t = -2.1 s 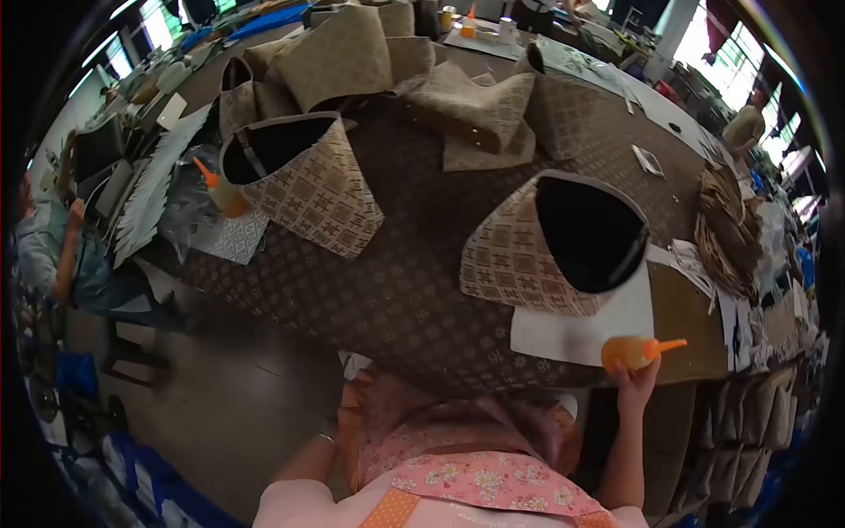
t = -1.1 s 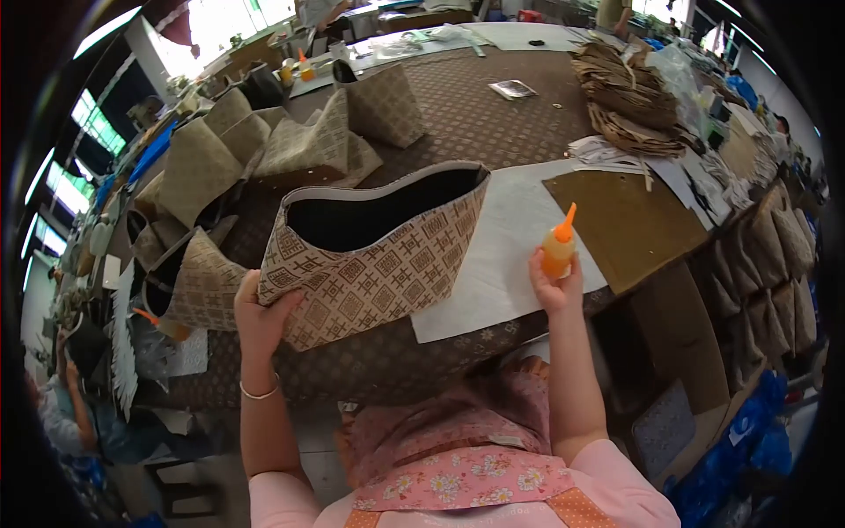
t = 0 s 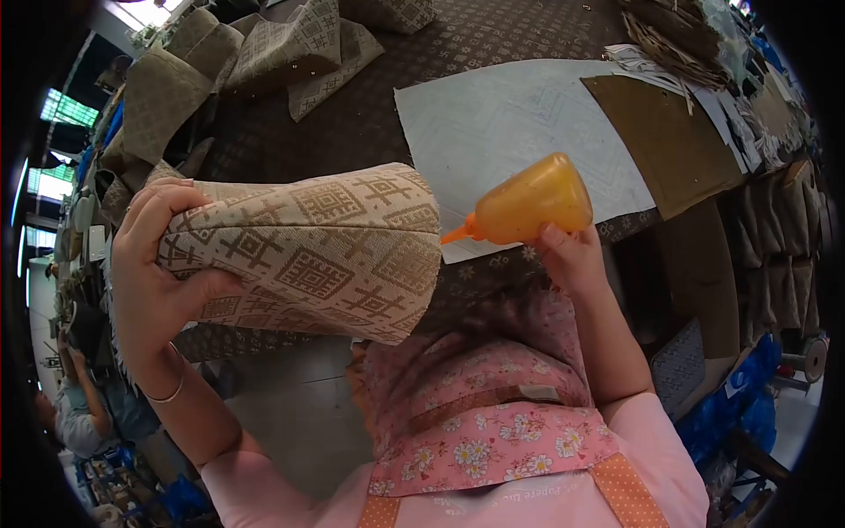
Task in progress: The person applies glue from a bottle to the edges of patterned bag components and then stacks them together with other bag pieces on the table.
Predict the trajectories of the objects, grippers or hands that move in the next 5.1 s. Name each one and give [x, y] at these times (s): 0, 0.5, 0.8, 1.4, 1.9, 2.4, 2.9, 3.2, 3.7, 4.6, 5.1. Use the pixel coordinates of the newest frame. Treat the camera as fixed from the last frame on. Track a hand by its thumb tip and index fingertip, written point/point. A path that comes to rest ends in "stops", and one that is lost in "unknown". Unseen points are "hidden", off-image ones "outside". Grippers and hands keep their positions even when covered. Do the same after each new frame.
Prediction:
glue bottle with orange nozzle: [528, 205] [513, 181] [519, 165] [509, 161] [508, 162] [511, 203] [598, 230] [587, 227] [568, 213] [521, 286] [532, 307]
beige patterned bag shell with black lining: [306, 253] [285, 244] [288, 245] [293, 246] [295, 247] [293, 245] [354, 251] [369, 245] stops
left hand: [246, 288]/[197, 200] [225, 284]/[181, 200] [225, 287]/[182, 202] [228, 289]/[185, 201] [232, 290]/[186, 201] [231, 290]/[185, 202] [300, 323]/[272, 334] [334, 327]/[309, 340] [339, 325]/[304, 338] [336, 325]/[307, 336] [320, 138]/[337, 145]
right hand: [545, 228]/[537, 187] [527, 203]/[524, 156] [557, 175]/[516, 138] [518, 177]/[518, 136] [516, 174]/[517, 136] [528, 209]/[517, 182] [629, 252]/[599, 203] [581, 259]/[616, 209] [564, 228]/[597, 204] [537, 288]/[530, 249] [545, 321]/[543, 278]

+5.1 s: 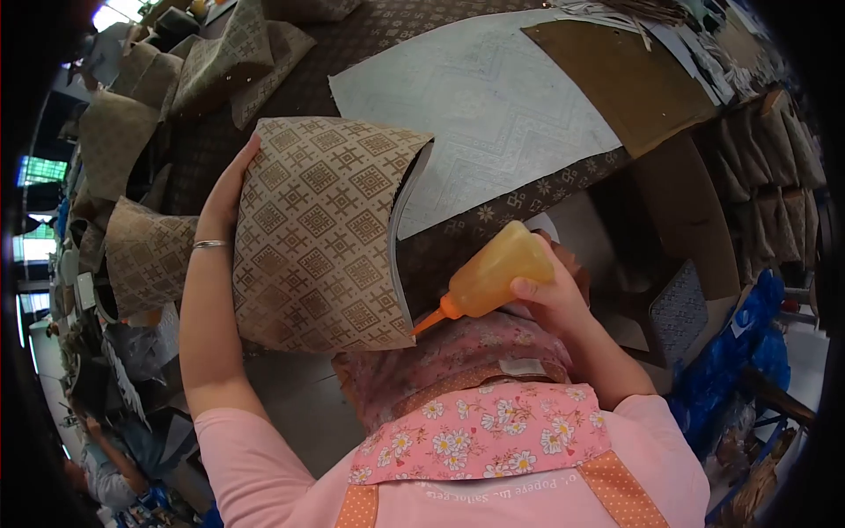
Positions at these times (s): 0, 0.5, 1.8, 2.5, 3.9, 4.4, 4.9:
glue bottle with orange nozzle: [499, 272] [522, 222] [553, 204] [563, 165] [523, 237] [604, 202] [634, 98]
beige patterned bag shell with black lining: [326, 235] [266, 212] [299, 228] [349, 226] [346, 222] [337, 218] [269, 198]
left hand: [254, 141]/[275, 144] [113, 257]/[121, 127] [228, 298]/[177, 312] [297, 308]/[279, 326] [300, 304]/[281, 326] [287, 302]/[268, 324] [299, 318]/[272, 285]
right hand: [514, 285]/[508, 239] [530, 243]/[539, 196] [578, 218]/[562, 187] [577, 172]/[593, 158] [555, 227]/[531, 207] [638, 199]/[588, 181] [640, 110]/[609, 89]

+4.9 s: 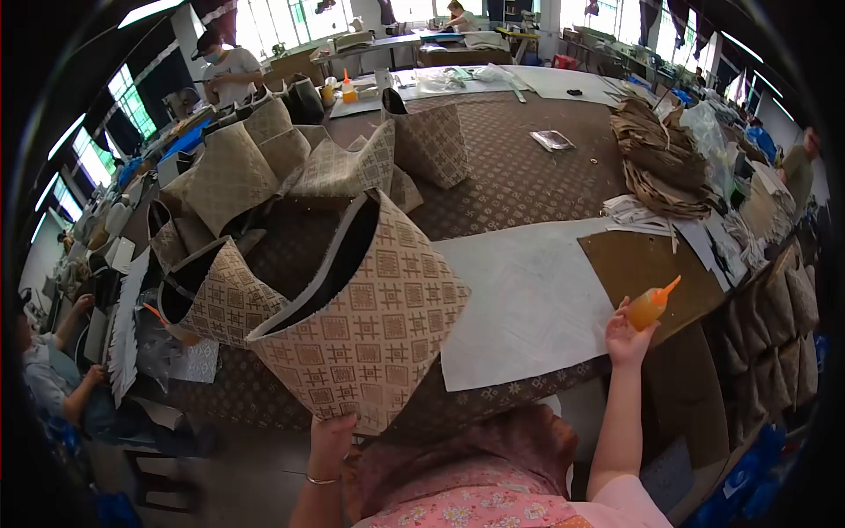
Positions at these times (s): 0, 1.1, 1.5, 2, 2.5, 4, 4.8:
glue bottle with orange nozzle: [647, 308] [654, 305] [654, 305] [654, 305] [654, 305] [635, 306] [620, 344]
beige patterned bag shell with black lining: [363, 323] [589, 133] [598, 158] stops
beige patterned bag shell with black lining: [218, 296] [218, 296] [240, 302] [238, 314] [416, 326] [621, 166] [621, 166]
patterned bag with brown studded base: [346, 168] [346, 168] [346, 168] [346, 168] [346, 168] [356, 194] [318, 278]
left hand: [352, 418]/[339, 386] [204, 302]/[179, 286] [233, 288]/[224, 282] [207, 306]/[202, 295] [431, 384]/[407, 306] [352, 234]/[336, 223] [265, 312]/[254, 303]
right hand: [651, 315]/[631, 299] [634, 208]/[650, 201] [579, 302]/[586, 288] [564, 331]/[571, 314] [498, 376]/[508, 349] [647, 311]/[633, 297] [631, 364]/[616, 324]

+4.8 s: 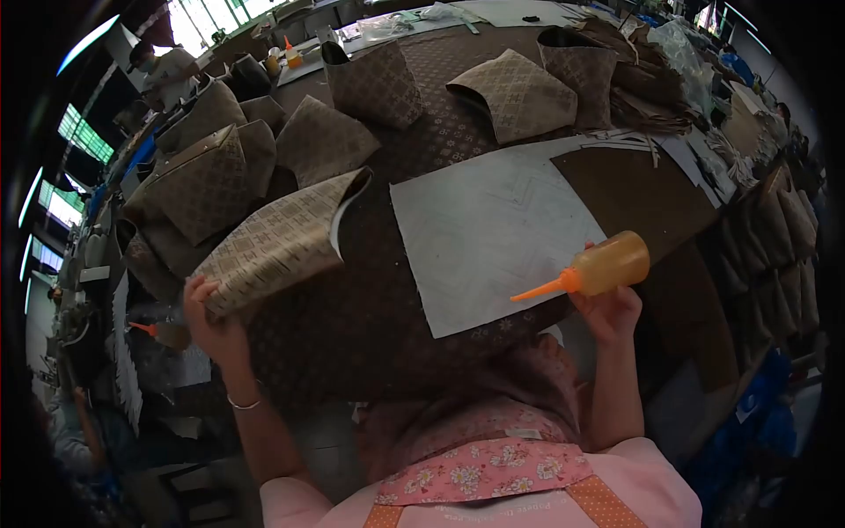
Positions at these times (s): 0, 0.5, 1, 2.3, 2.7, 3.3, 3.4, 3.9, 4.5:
glue bottle with orange nozzle: [607, 265] [544, 297] [505, 268] [516, 319] [574, 292] [597, 279] [599, 278] [568, 283] [540, 342]
beige patterned bag shell with black lining: [280, 242] [337, 310] [337, 301] [330, 310] [403, 310] [410, 312] stops
left hand: [224, 292]/[211, 287] [274, 314]/[251, 244] [280, 315]/[251, 235] [261, 329]/[226, 295] [350, 375]/[332, 378] stops
right hand: [622, 287]/[601, 244] [566, 323]/[549, 272] [503, 283]/[511, 246] [538, 316]/[515, 303] [582, 310]/[593, 273] [601, 287]/[624, 270] [603, 284]/[624, 269] [581, 281]/[587, 270] [555, 336]/[553, 316]

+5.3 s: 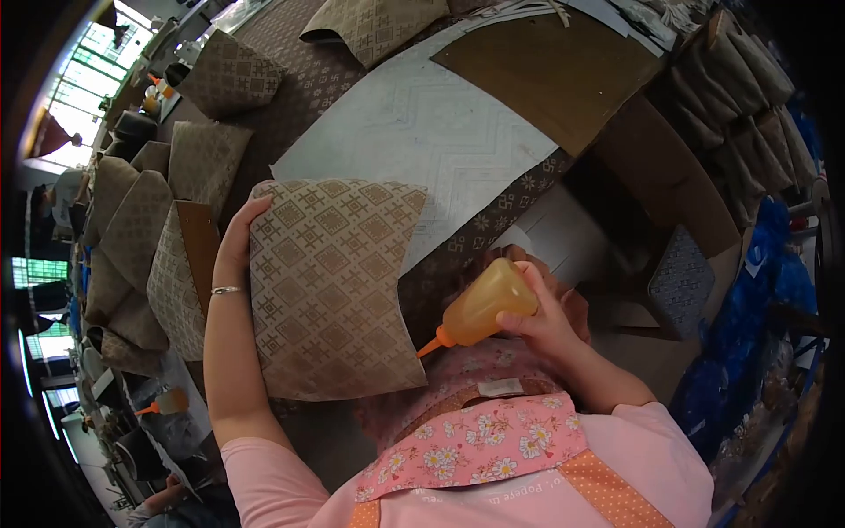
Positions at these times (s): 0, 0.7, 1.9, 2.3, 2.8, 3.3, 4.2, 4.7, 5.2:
glue bottle with orange nozzle: [487, 304] [480, 224] [530, 211] [521, 194] [487, 220] [476, 291] [527, 179] [535, 94] [578, 68]
beige patterned bag shell with black lining: [337, 288] [271, 302] [334, 296] [331, 296] [331, 296] [333, 296] [342, 288] [290, 190] [311, 105]
left hand: [264, 198]/[279, 188] [175, 362]/[158, 266] [312, 374]/[286, 387] [313, 370]/[282, 385] [323, 372]/[284, 385] [316, 370]/[286, 385] [310, 369]/[287, 387] [356, 258]/[344, 245] [345, 171]/[335, 167]
right hand: [500, 312]/[502, 271] [482, 248]/[511, 191] [542, 222]/[558, 192] [530, 204]/[552, 181] [502, 215]/[502, 197] [490, 286]/[478, 250] [559, 161]/[508, 164] [561, 95]/[522, 88] [594, 83]/[553, 56]

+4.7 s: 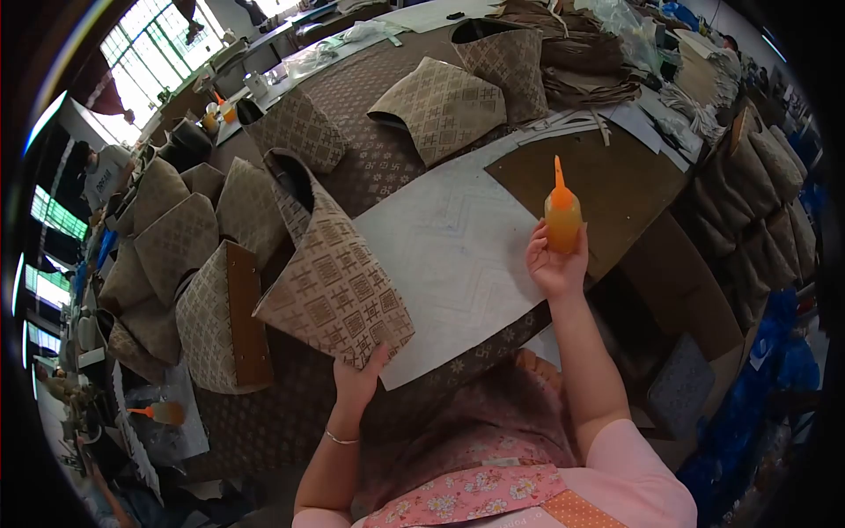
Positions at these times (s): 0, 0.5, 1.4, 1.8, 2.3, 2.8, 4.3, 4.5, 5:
glue bottle with orange nozzle: [562, 219] [605, 191] [598, 197] [598, 197] [598, 197] [598, 197] [589, 199] [578, 248] [522, 331]
beige patterned bag shell with black lining: [441, 108] [441, 108] [435, 97] [459, 84] [461, 68] [467, 74] stops
beige patterned bag shell with black lining: [330, 271] [363, 194] [359, 191] [396, 125] [413, 92] stops
beige patterned bag shell with black lining: [294, 129] [294, 129] [294, 129] [294, 129] [309, 113] [303, 120] [351, 330] [317, 356] [294, 368]
left hand: [380, 347]/[370, 332] [383, 265]/[374, 258] [385, 271]/[376, 261] [427, 177]/[421, 177] [328, 96]/[297, 77] [297, 95]/[279, 86] [296, 420]/[272, 409] [216, 423]/[199, 418] [235, 432]/[201, 375]
right hand: [586, 222]/[552, 213] [617, 206]/[584, 179] [496, 121]/[495, 111] [495, 109]/[502, 104] [494, 111]/[503, 99] [491, 117]/[496, 107] [602, 198]/[584, 182] [583, 270]/[562, 232] [534, 375]/[522, 312]

